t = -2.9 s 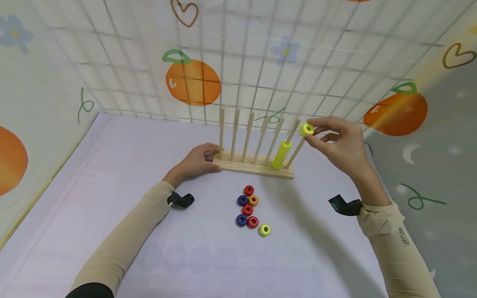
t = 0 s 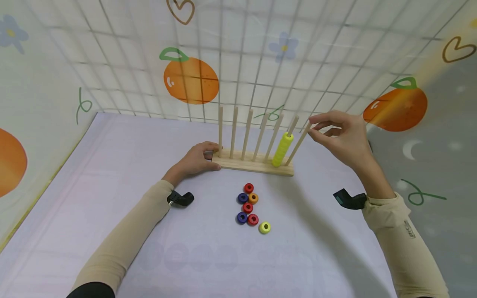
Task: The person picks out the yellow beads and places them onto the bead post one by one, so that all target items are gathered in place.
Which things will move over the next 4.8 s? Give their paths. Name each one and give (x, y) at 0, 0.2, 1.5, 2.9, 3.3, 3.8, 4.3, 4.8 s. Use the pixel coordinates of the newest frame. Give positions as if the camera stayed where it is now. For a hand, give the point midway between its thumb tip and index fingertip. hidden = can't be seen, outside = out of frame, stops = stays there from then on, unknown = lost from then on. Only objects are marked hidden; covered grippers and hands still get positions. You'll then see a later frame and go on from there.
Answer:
right hand: (308, 127) (310, 133) (292, 181) (271, 214) (271, 219) (266, 223) (261, 227) (261, 227)

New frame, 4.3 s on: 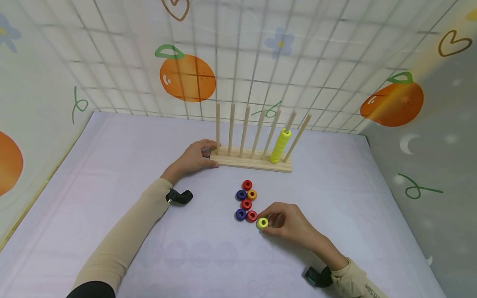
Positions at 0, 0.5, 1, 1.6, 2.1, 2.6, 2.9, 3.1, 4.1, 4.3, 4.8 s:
yellow bead: (262, 223) (262, 223) (264, 220) (270, 214) (281, 199) (291, 187) (295, 180) (297, 178) (303, 161) (303, 156) (304, 149)
right hand: (259, 224) (259, 224) (261, 222) (268, 215) (278, 199) (287, 188) (292, 182) (293, 179) (300, 163) (301, 158) (301, 150)

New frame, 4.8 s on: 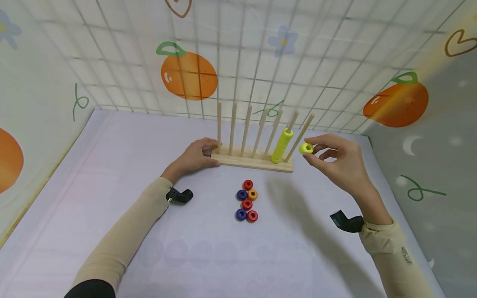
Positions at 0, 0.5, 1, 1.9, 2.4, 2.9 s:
yellow bead: (306, 149) (306, 141) (305, 130) (304, 112) (299, 109) (297, 111)
right hand: (303, 151) (303, 143) (303, 132) (301, 113) (296, 110) (294, 112)

